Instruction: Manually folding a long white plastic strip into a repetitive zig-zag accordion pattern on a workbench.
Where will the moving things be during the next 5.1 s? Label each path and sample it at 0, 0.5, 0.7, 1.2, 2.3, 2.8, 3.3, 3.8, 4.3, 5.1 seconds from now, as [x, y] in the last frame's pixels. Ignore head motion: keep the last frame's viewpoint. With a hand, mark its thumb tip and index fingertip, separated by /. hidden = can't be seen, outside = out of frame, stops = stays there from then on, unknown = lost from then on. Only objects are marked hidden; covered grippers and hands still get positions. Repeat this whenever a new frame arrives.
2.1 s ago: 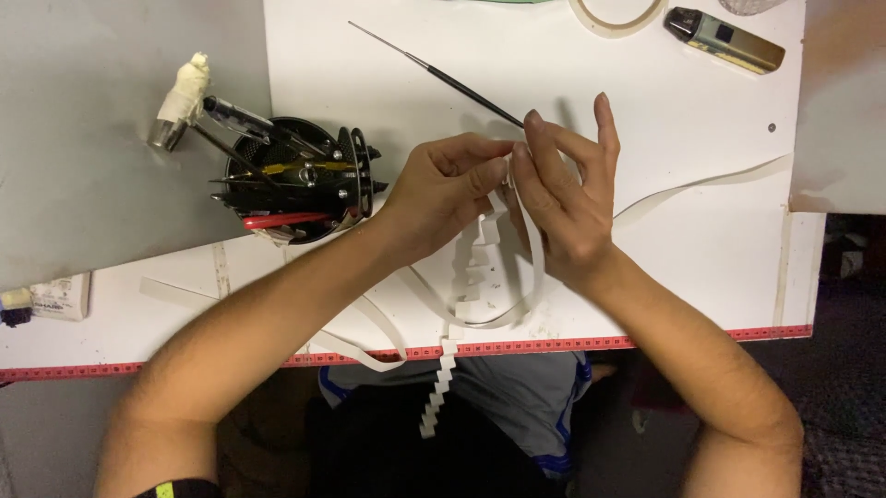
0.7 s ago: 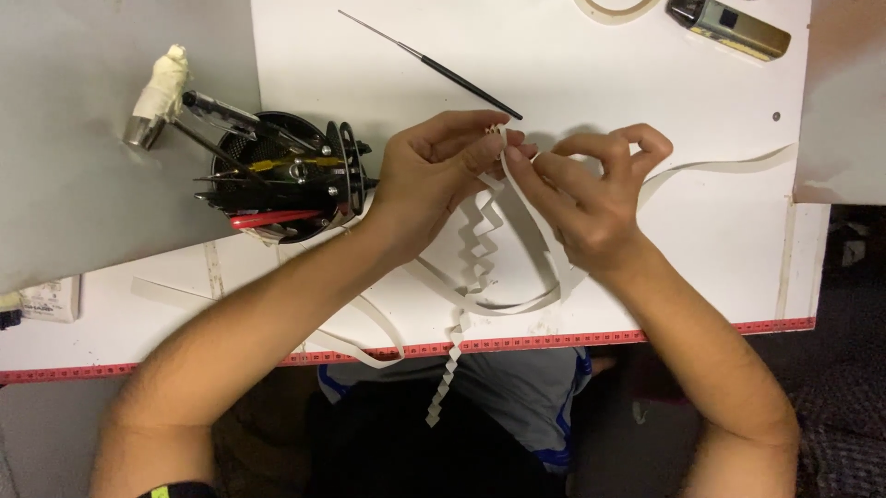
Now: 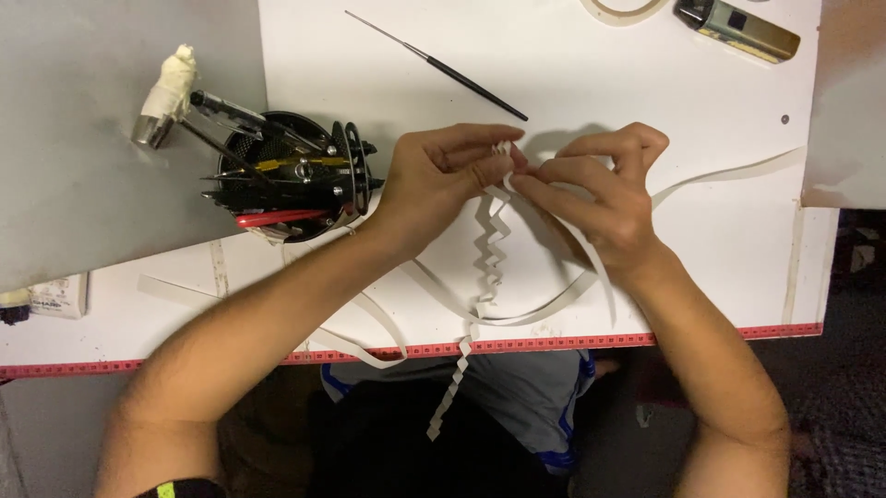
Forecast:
white zig-zag folded plastic strip: [496, 198] [495, 202] [494, 204] [495, 210] [497, 239] [493, 233] [491, 224] [494, 216] [482, 215] [490, 221]
left hand: [514, 160]/[517, 129] [516, 168]/[521, 139] [519, 172]/[525, 142] [524, 181]/[530, 155] [506, 210]/[548, 177] [513, 206]/[544, 144] [518, 190]/[538, 130] [516, 174]/[524, 118] [513, 166]/[522, 122] [509, 165]/[528, 148]
right hand: [522, 169]/[516, 187] [514, 188]/[517, 192] [516, 173]/[514, 191] [522, 169]/[531, 177] [562, 147]/[582, 201] [536, 181]/[545, 194] [530, 181]/[539, 204] [524, 172]/[518, 177] [510, 180]/[511, 174] [514, 186]/[509, 186]

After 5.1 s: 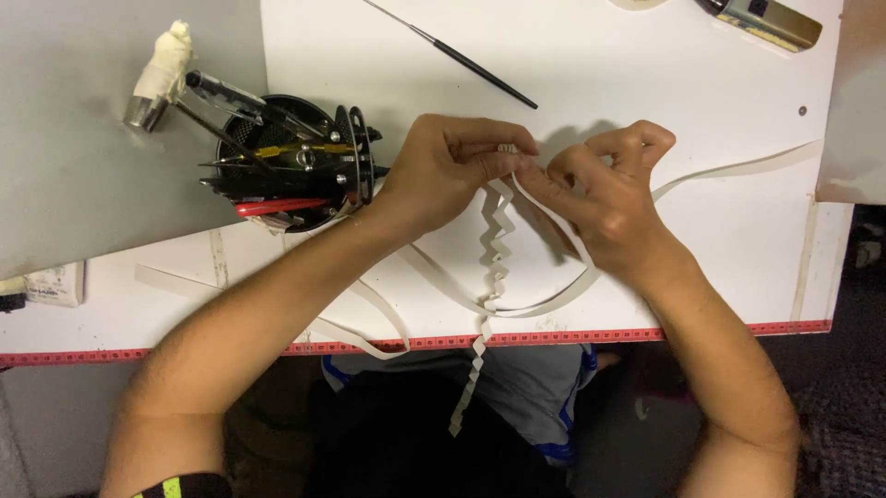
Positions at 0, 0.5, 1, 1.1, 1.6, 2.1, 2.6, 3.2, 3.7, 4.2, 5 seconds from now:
white zig-zag folded plastic strip: [498, 214] [496, 218] [498, 229] [499, 234] [505, 240] [506, 243] [505, 245] [505, 242] [500, 234] [504, 240] [504, 244]
left hand: [519, 157]/[539, 139] [527, 170]/[545, 152] [525, 190]/[546, 160] [528, 192]/[548, 161] [535, 194]/[551, 168] [535, 198]/[554, 160] [539, 208]/[557, 154] [529, 194]/[545, 173] [526, 174]/[540, 152] [525, 180]/[539, 160] [528, 177]/[539, 161]
right hand: [523, 178]/[518, 178] [541, 167]/[549, 176] [547, 156]/[550, 175] [559, 155]/[553, 182] [580, 160]/[561, 191] [545, 152]/[556, 177] [550, 189]/[551, 183] [540, 166]/[550, 194] [523, 182]/[526, 165] [511, 193]/[521, 187] [521, 192]/[520, 183]

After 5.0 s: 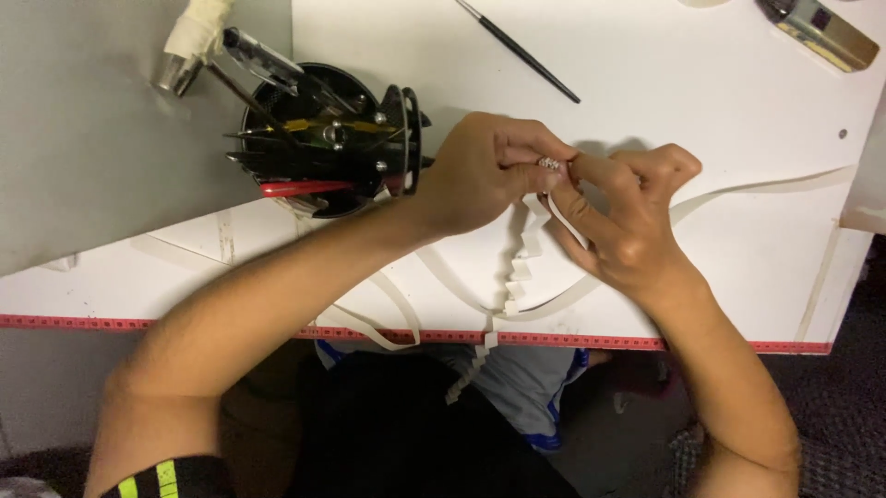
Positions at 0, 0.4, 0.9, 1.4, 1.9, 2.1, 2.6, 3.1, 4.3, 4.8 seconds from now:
white zig-zag folded plastic strip: [529, 243] [538, 235] [521, 240] [506, 260] [495, 284] [495, 280] [513, 250] [506, 196] [640, 67] [640, 67]
left hand: [564, 177]/[577, 160] [563, 168]/[579, 146] [564, 167]/[579, 115] [545, 179]/[568, 107] [535, 184]/[575, 141] [532, 174]/[582, 144] [553, 145]/[596, 85] [557, 123]/[557, 78] [501, 136]/[476, 207] [475, 131]/[466, 186]
right hand: [551, 191]/[552, 181] [543, 247]/[562, 179] [553, 223]/[543, 178] [562, 180]/[597, 88] [571, 166]/[535, 180] [583, 167]/[550, 213] [621, 165]/[588, 121] [590, 184]/[595, 120] [781, 168]/[788, 166] [741, 143]/[711, 186]

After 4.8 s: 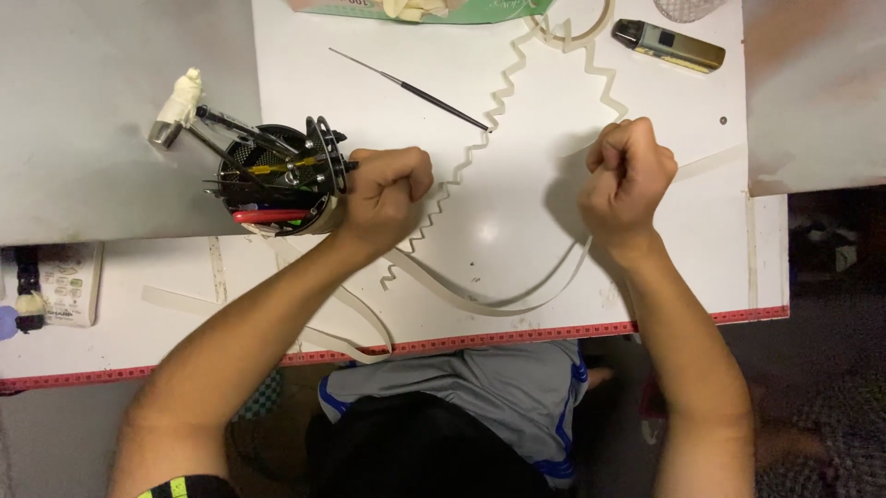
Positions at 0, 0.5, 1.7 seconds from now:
left hand: [409, 161]/[408, 203] [424, 146]/[390, 195] [417, 124]/[439, 153]
right hand: [624, 137]/[609, 173] [555, 148]/[560, 132] [695, 63]/[718, 46]

